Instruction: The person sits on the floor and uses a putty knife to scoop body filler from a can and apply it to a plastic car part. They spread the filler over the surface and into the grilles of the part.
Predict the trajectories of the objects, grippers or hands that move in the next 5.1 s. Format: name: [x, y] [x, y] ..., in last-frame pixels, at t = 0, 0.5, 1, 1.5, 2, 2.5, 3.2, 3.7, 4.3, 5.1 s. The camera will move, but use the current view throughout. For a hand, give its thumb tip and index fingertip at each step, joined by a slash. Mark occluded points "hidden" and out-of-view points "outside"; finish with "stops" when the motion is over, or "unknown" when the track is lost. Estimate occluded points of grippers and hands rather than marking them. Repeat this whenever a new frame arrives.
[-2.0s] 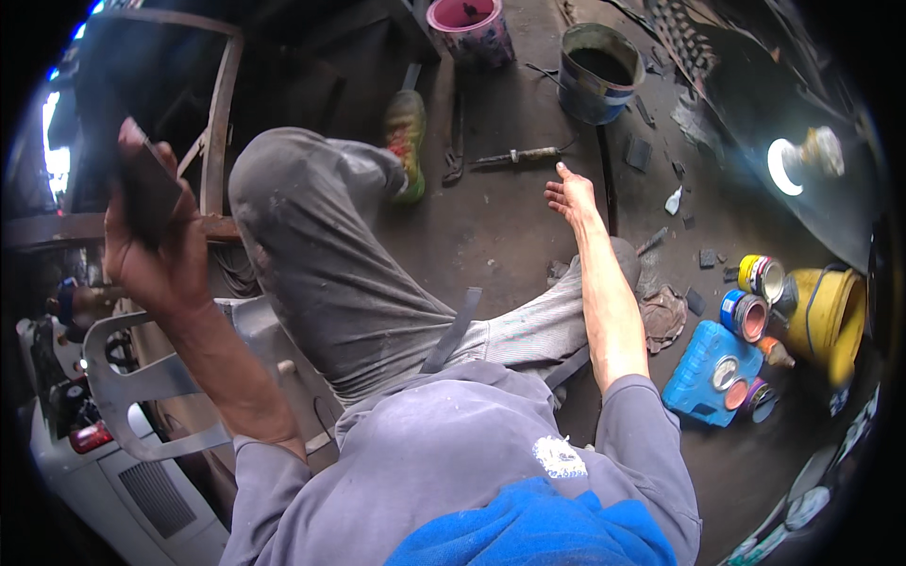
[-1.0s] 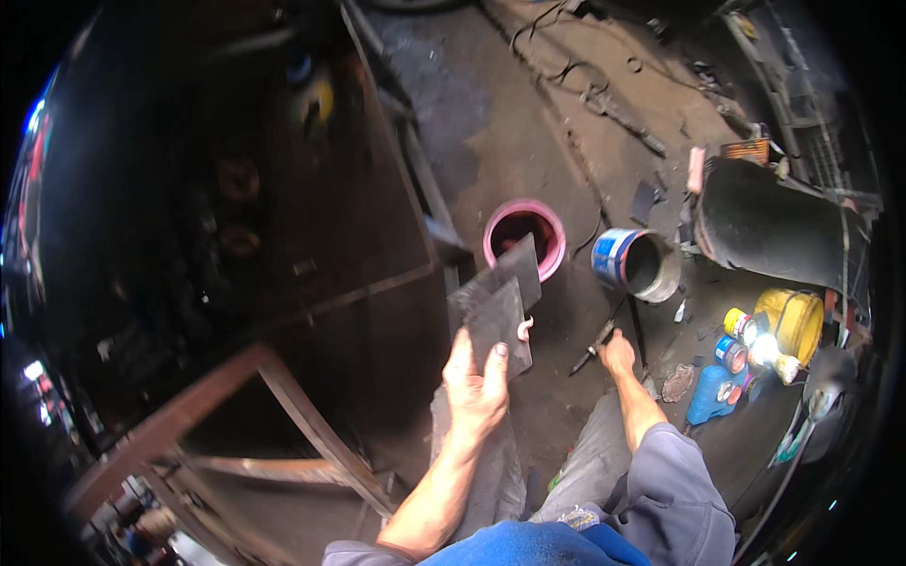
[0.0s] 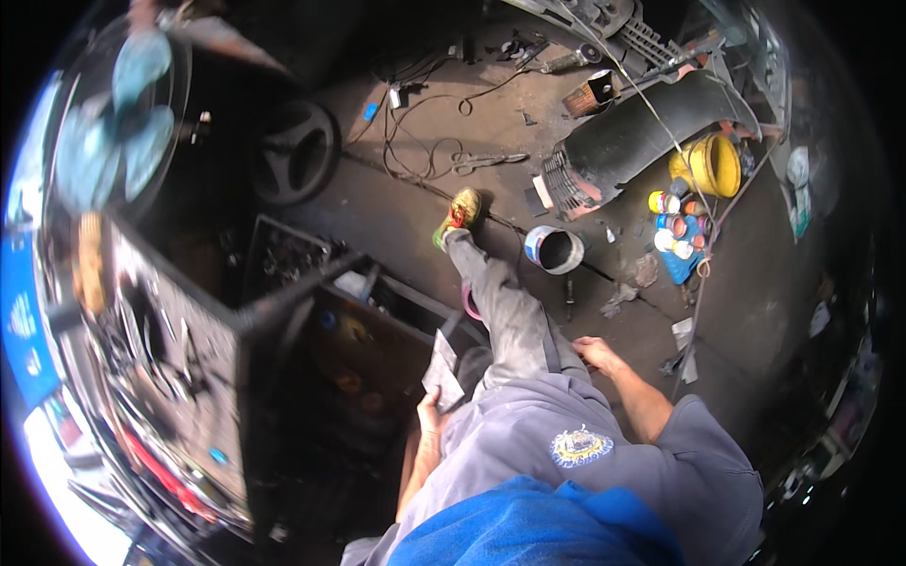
square metal putty plate: [443, 385] [332, 101] [408, 70] [493, 87] [559, 66] [546, 56] [518, 113] [530, 130] [566, 121] [511, 108]
wide metal putty spreader: [444, 352] [360, 76] [450, 60] [518, 89] [582, 65] [567, 58] [550, 127] [562, 139] [590, 127] [531, 118]
left hand: [440, 389]/[443, 383] [316, 97]/[333, 99] [399, 57]/[410, 64] [499, 81]/[502, 87] [559, 58]/[569, 63] [545, 48]/[553, 54] [515, 101]/[525, 108] [533, 123]/[544, 132] [570, 112]/[573, 119] [509, 102]/[511, 106]
right hand: [575, 344]/[574, 343] [545, 296]/[543, 303] [497, 331]/[496, 333] [464, 313]/[474, 307] [468, 317]/[471, 319] [487, 333]/[479, 341] [504, 200]/[510, 201] [520, 157]/[540, 145] [545, 138]/[563, 133] [552, 154]/[562, 158]

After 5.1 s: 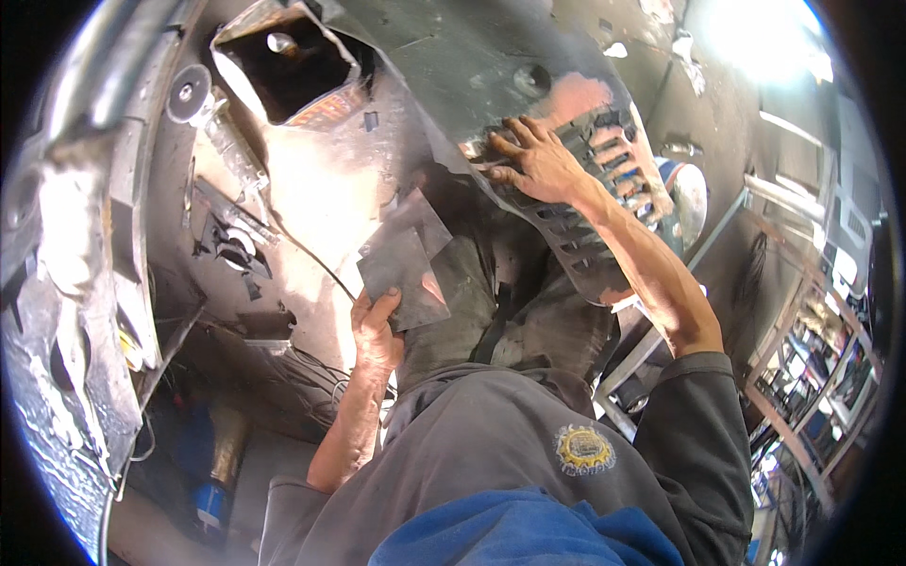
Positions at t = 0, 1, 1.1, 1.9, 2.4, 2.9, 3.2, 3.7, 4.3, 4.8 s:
square metal putty plate: [403, 279] [404, 298] [407, 301] [481, 324] [402, 298] [390, 292] [387, 302] [615, 407] [606, 522] [618, 446]
wide metal putty spreader: [416, 222] [418, 229] [421, 225] [495, 215] [407, 235] [395, 230] [394, 233] [691, 297] [683, 453] [694, 379]
left hand: [394, 293]/[395, 270] [395, 311]/[396, 282] [398, 312]/[398, 283] [458, 303]/[463, 256] [392, 311]/[392, 287] [383, 304]/[385, 281] [378, 313]/[381, 285] [582, 374]/[610, 333] [604, 482]/[631, 439] [603, 402]/[631, 381]
right hand: [495, 172]/[493, 138] [541, 166]/[533, 142] [546, 180]/[535, 152] [570, 362]/[530, 339] [530, 162]/[504, 138] [507, 174]/[499, 138] [527, 172]/[517, 129] [619, 419]/[659, 398] [597, 449]/[650, 447] [611, 452]/[653, 435]

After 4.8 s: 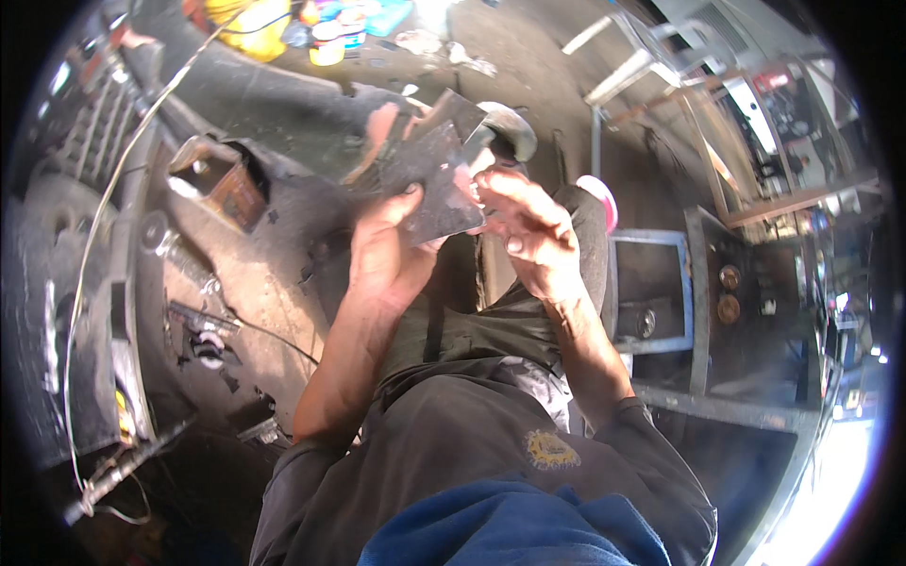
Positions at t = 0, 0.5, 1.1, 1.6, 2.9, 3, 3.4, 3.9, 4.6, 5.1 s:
square metal putty plate: [436, 184] [461, 190] [447, 143] [317, 155] [312, 294] stops
wide metal putty spreader: [453, 116] [477, 130] [487, 75] [416, 101] [336, 173] [335, 178] [337, 179] [361, 161] [351, 182] [343, 183]
left hand: [414, 185]/[435, 168] [444, 183]/[448, 166] [411, 160]/[389, 141] [294, 167]/[282, 159] [295, 290]/[274, 305] [301, 249]/[308, 255] [305, 220]/[340, 189] [309, 216]/[336, 192] [305, 214]/[346, 192] [305, 217]/[346, 197]
right hand: [507, 245]/[491, 178] [531, 218]/[506, 187] [514, 82]/[501, 93] [447, 104]/[422, 96] [359, 153]/[346, 167] [357, 156]/[346, 170] [366, 166]/[353, 174] [372, 154]/[366, 156] [367, 178]/[374, 171] [355, 183]/[358, 178]

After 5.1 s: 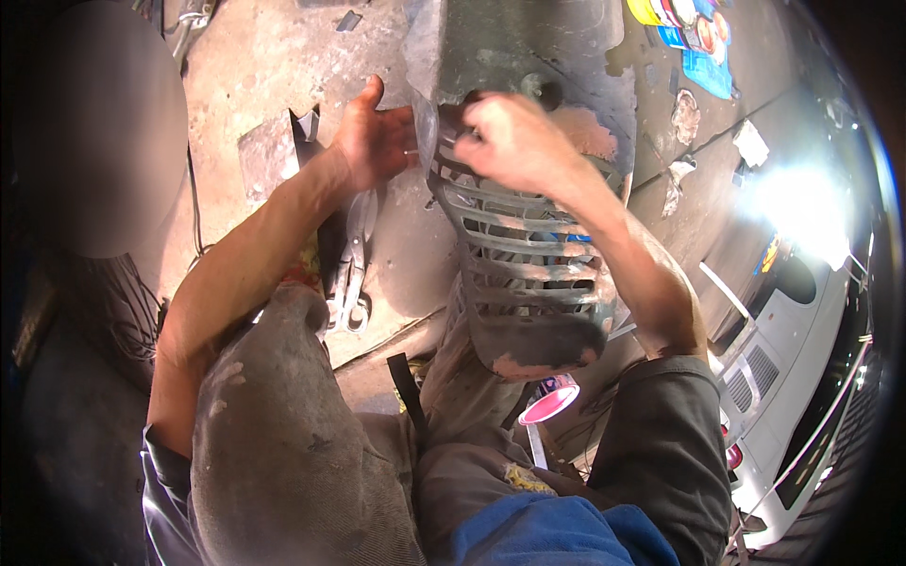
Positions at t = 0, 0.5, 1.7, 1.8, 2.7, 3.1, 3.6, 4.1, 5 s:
square metal putty plate: [269, 156] [269, 156] [269, 156] [269, 156] [269, 150] [93, 213] hidden hidden [231, 92]
wide metal putty spreader: [459, 119] [490, 99] [483, 98] [487, 102] [596, 274] [401, 217] [691, 93] [570, 118] [518, 110]
left hand: [375, 74]/[440, 114] [366, 71]/[438, 107] [366, 87]/[409, 96] [368, 84]/[410, 98] [275, 147]/[250, 143] [188, 145]/[221, 64] [234, 269]/[163, 38] [242, 67]/outside [232, 112]/[220, 86]
right hand: [468, 144]/[479, 138] [529, 118]/[496, 106] [524, 134]/[492, 118] [531, 136]/[501, 123] [627, 299]/[634, 226] [414, 226]/[339, 269] [644, 192]/[674, 114] [573, 186]/[569, 143] [543, 123]/[522, 102]

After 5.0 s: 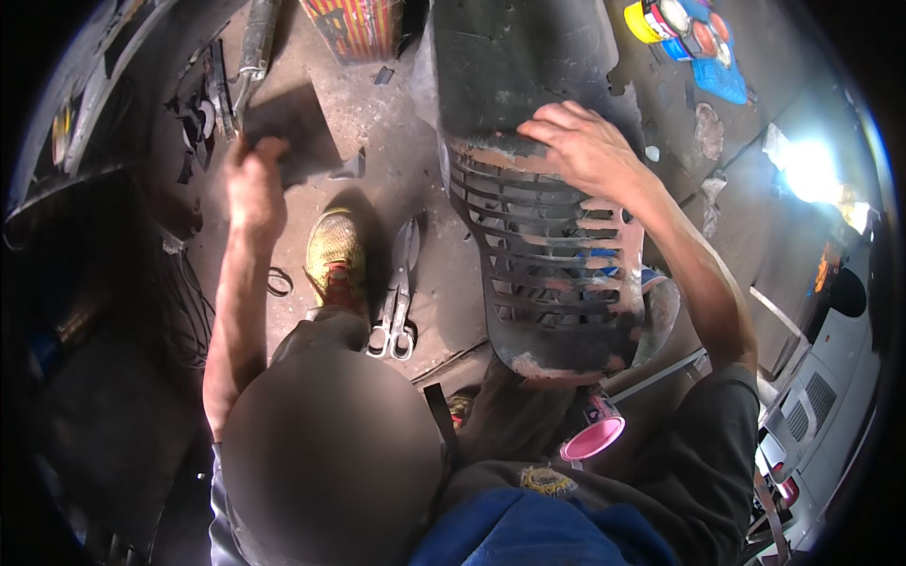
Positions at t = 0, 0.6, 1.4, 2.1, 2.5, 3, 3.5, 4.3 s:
square metal putty plate: [287, 134] [319, 172] [320, 165] [317, 152] [287, 160] hidden outside outside
wide metal putty spreader: [527, 139] [484, 153] [584, 148] [699, 353] [658, 384] outside [559, 505] outside
left hand: [289, 152]/[279, 131] [399, 142]/[429, 166] [349, 181]/[331, 167] [330, 168]/[291, 163] [299, 161]/[293, 150] unknown
right hand: [550, 148]/[529, 132] [505, 179]/[512, 175] [594, 180]/[578, 150] [720, 380]/[733, 352] [649, 398]/[679, 382] [627, 536]/outside [547, 491]/[540, 526] outside

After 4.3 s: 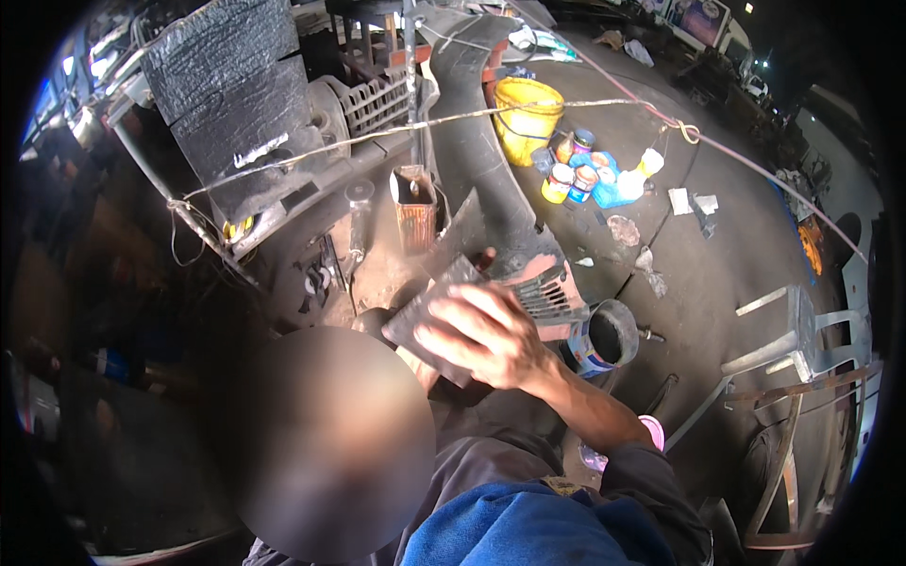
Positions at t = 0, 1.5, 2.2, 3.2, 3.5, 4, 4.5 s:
square metal putty plate: [462, 238] [380, 305] [446, 330] [397, 321] [413, 339] [431, 333] [438, 296]
wide metal putty spreader: [436, 317] [401, 250] [460, 271] [473, 355] [466, 355] [463, 290] [460, 255]
left hand: [450, 259]/[471, 262] [359, 294]/[368, 286] [413, 322]/[415, 310] [402, 330]/[400, 312] [388, 339]/[403, 328] [421, 333]/[427, 327] [432, 296]/[432, 307]
right hand: [459, 332]/[440, 314] [633, 441]/[632, 438] [612, 457]/[620, 438] [481, 384]/[469, 366] [478, 376]/[464, 357] [494, 335]/[487, 315] [498, 333]/[475, 324]

